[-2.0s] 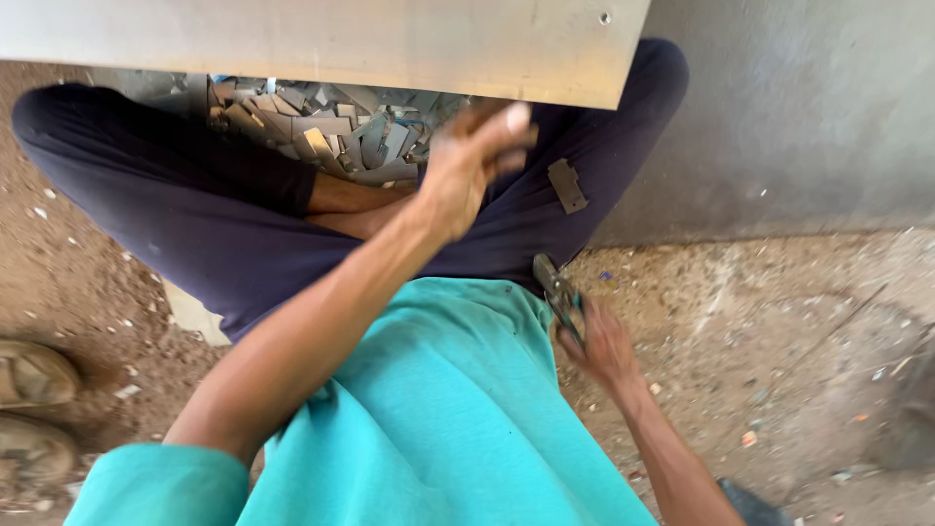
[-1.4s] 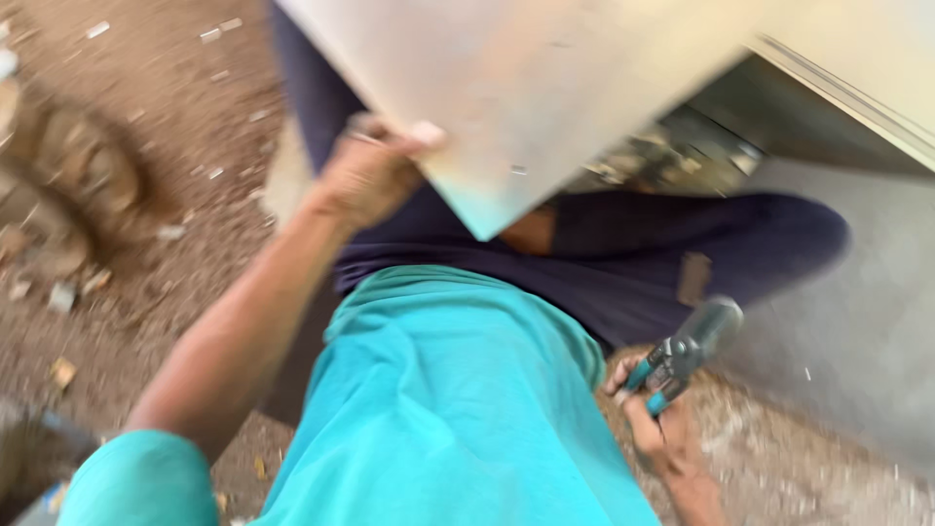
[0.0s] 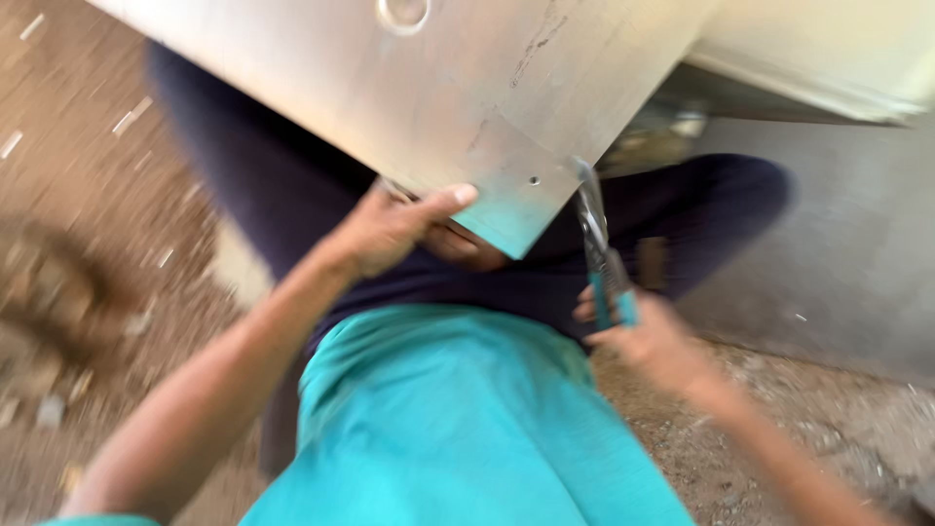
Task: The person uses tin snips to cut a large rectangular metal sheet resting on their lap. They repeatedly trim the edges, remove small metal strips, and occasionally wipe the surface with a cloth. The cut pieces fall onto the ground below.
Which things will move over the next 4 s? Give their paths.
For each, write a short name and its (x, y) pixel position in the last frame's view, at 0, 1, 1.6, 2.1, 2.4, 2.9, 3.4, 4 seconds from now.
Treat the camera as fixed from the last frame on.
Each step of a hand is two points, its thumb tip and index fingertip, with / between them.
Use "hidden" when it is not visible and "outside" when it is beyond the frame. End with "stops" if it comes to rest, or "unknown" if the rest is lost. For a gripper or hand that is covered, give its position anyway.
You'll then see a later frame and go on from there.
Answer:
large rectangular metal sheet: (438, 88) (519, 87) (523, 95) (493, 66) (501, 46) (518, 45) (540, 6) (555, 35)
teal-handled tin snips: (600, 251) (615, 274) (626, 254) (695, 243) (635, 295) (685, 316) (628, 231) (652, 234)
left hand: (467, 194)/(475, 194) (624, 199)/(625, 206) (613, 209)/(616, 214) (626, 258)/(599, 275) (757, 190)/(761, 174) (612, 264)/(614, 243) (707, 164)/(691, 155) (725, 175)/(710, 169)
right hand: (590, 332)/(579, 304) (568, 328)/(558, 319) (573, 300)/(569, 296) (688, 306)/(682, 313) (594, 354)/(590, 348) (627, 356)/(619, 346) (546, 289)/(544, 257) (562, 270)/(559, 262)

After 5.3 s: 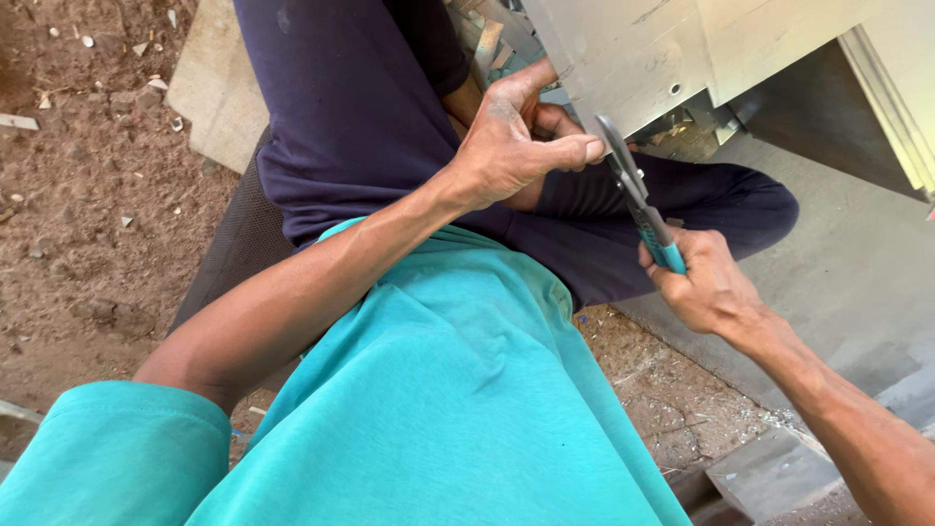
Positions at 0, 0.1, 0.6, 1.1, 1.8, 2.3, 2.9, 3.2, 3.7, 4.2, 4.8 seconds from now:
large rectangular metal sheet: (636, 47) (625, 52) (676, 62) (763, 14) outside (752, 92) (750, 71) (678, 19) (681, 51) (690, 57) outside
teal-handled tin snips: (638, 197) (634, 203) (631, 234) (686, 275) (662, 267) (662, 206) (706, 226) (696, 226) (711, 253) (685, 288) (670, 211)
left hand: (590, 149)/(594, 62) (589, 154)/(595, 75) (569, 136)/(581, 104) (757, 200)/(747, 191) outside (706, 89)/(694, 105) (745, 115)/(734, 114) (777, 166)/(767, 165) (764, 150)/(747, 156) (713, 198)/(713, 150) outside
right hand: (653, 271)/(645, 264) (649, 272)/(639, 261) (644, 305)/(629, 282) (604, 315)/(601, 279) (588, 316)/(581, 301) (618, 289)/(603, 260) (637, 302)/(623, 269) (583, 259)/(586, 233) (667, 302)/(669, 301) (612, 330)/(606, 304) (607, 280)/(600, 271)

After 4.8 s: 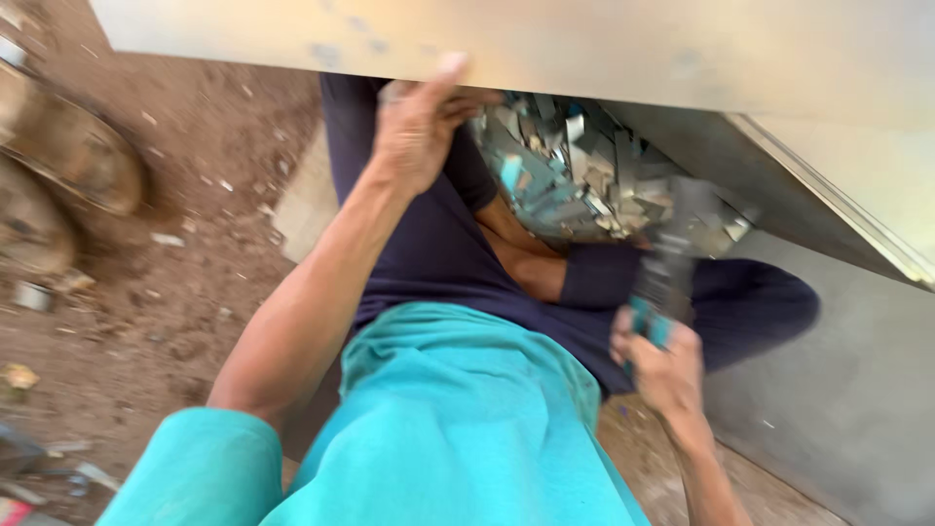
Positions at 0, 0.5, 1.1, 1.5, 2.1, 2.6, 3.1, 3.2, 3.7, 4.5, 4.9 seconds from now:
large rectangular metal sheet: (497, 41) (498, 39) (460, 30) (418, 53) (403, 42) (443, 48) (538, 111) (538, 111) (538, 111) (730, 129) (840, 160)
teal-handled tin snips: (669, 266) (575, 163) (607, 135) (615, 179) (645, 254) (610, 375) stops
small dark notched metal plate: (688, 305) (688, 305) (688, 305) (688, 305) (688, 305) (688, 305) (688, 305) (688, 305) (688, 305) (745, 272) (771, 236)
left hand: (458, 73)/(467, 72) (470, 66)/(496, 72) (490, 58)/(507, 55) (618, 110)/(623, 103) (630, 93)/(623, 109) (638, 144)/(624, 123) (640, 346)/(628, 284) (623, 322)/(610, 262) (438, 205)/(397, 147) (599, 226)/(584, 233) (665, 243)/(639, 253)
right hand: (623, 337)/(618, 329) (603, 254)/(582, 232) (641, 217)/(632, 213) (557, 261)/(553, 250) (647, 331)/(654, 325) (650, 373)/(663, 361) (640, 350)/(641, 338) (643, 347)/(643, 337) (646, 322)/(645, 312) (762, 289)/(783, 280) (799, 257)/(814, 249)

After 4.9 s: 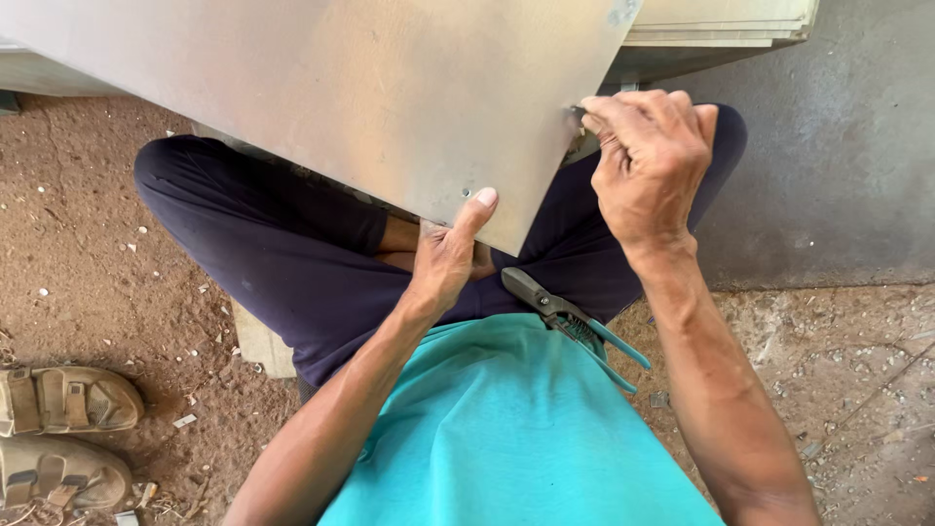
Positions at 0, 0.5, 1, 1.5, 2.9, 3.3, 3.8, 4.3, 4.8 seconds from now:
large rectangular metal sheet: (380, 91) (377, 94) (312, 77) (324, 80) (402, 68) (468, 84) (485, 97) (451, 111) (321, 94)
teal-handled tin snips: (567, 317) (567, 317) (567, 317) (567, 317) (541, 324) (613, 289) (608, 257) (582, 300) (463, 264)
small dark notched metal plate: (581, 120) (556, 239) (591, 196) (629, 149) (561, 254) stops
left hand: (487, 193)/(486, 213) (498, 198)/(489, 205) (481, 194)/(482, 197) (476, 200)/(476, 230) (511, 180)/(513, 183) (584, 170)/(588, 175) (592, 175)/(594, 182) (587, 172)/(598, 192) (310, 225)/(320, 224)
right hand: (587, 125)/(590, 112) (576, 182)/(567, 174) (551, 185)/(537, 182) (637, 182)/(620, 169) (566, 372)/(579, 348) (593, 372)/(581, 326) (585, 342)/(565, 311) (573, 358)/(560, 347) (523, 319)/(504, 300)

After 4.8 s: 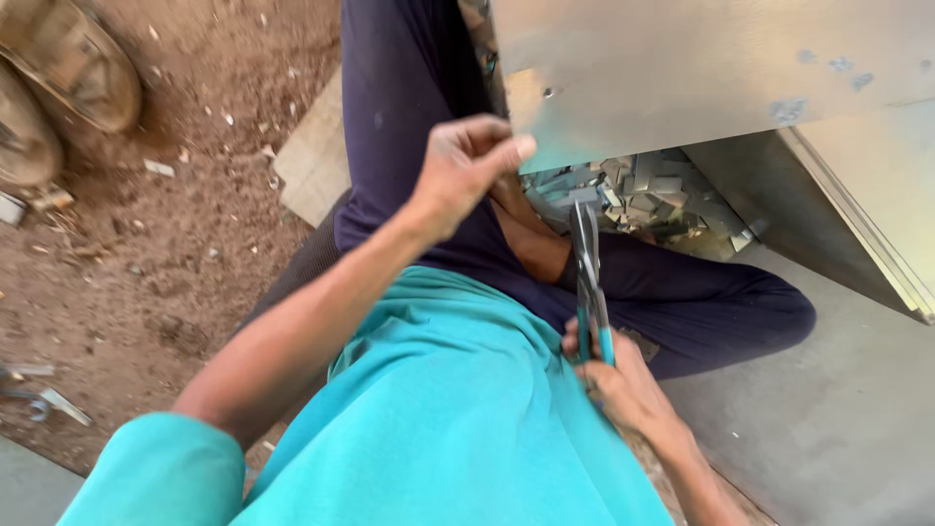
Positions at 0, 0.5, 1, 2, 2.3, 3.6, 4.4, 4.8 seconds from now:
large rectangular metal sheet: (701, 70) (666, 46) (673, 34) (672, 43) (667, 61) (616, 50) (627, 52) (692, 103)
teal-handled tin snips: (590, 289) (557, 205) (575, 199) (579, 237) (639, 300) (592, 188) (683, 261) (709, 319)
left hand: (528, 142)/(524, 145) (523, 126)/(525, 130) (537, 130)/(536, 138) (500, 81)/(496, 57) (525, 116)/(529, 103) (460, 118)/(481, 86) (659, 180)/(652, 176) (757, 258)/(750, 252)
right hand: (586, 370)/(573, 335) (559, 295)/(542, 250) (570, 282)/(556, 258) (580, 311)/(579, 306) (614, 353)/(615, 351) (636, 263)/(614, 240) (618, 325)/(608, 287) (609, 347)/(620, 300)

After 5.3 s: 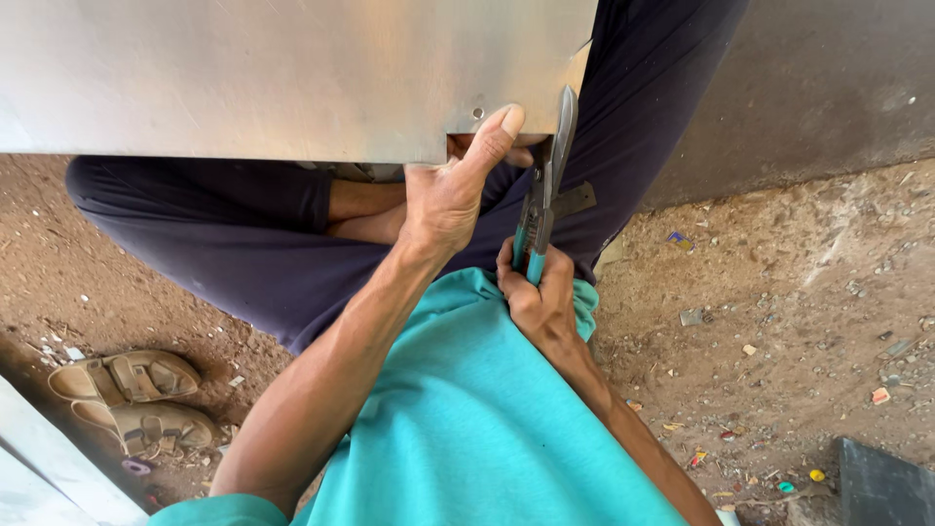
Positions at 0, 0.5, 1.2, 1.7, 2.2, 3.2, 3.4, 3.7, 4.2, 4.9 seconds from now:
large rectangular metal sheet: (307, 76) (305, 69) (236, 82) (244, 78) (232, 88) (252, 109) (255, 96) (257, 104) (262, 134) (252, 99)
teal-handled tin snips: (545, 193) (549, 189) (453, 157) (421, 132) (400, 106) (392, 126) (409, 139) (414, 118) (376, 202) (389, 204)
left hand: (511, 126)/(516, 112) (448, 154)/(443, 141) (271, 222)/(256, 204) (245, 214)/(269, 178) (225, 213)/(256, 189) (230, 197)/(245, 180) (236, 194)/(250, 181) (240, 193)/(253, 178) (244, 198)/(252, 185) (236, 229)/(235, 215)
right hand: (514, 272)/(505, 263) (551, 234)/(554, 230) (520, 204)/(488, 190) (494, 175)/(469, 168) (469, 134)/(462, 131) (448, 172)/(438, 170) (470, 175)/(445, 168) (479, 137)/(477, 136) (422, 281)/(411, 259) (445, 266)/(425, 251)

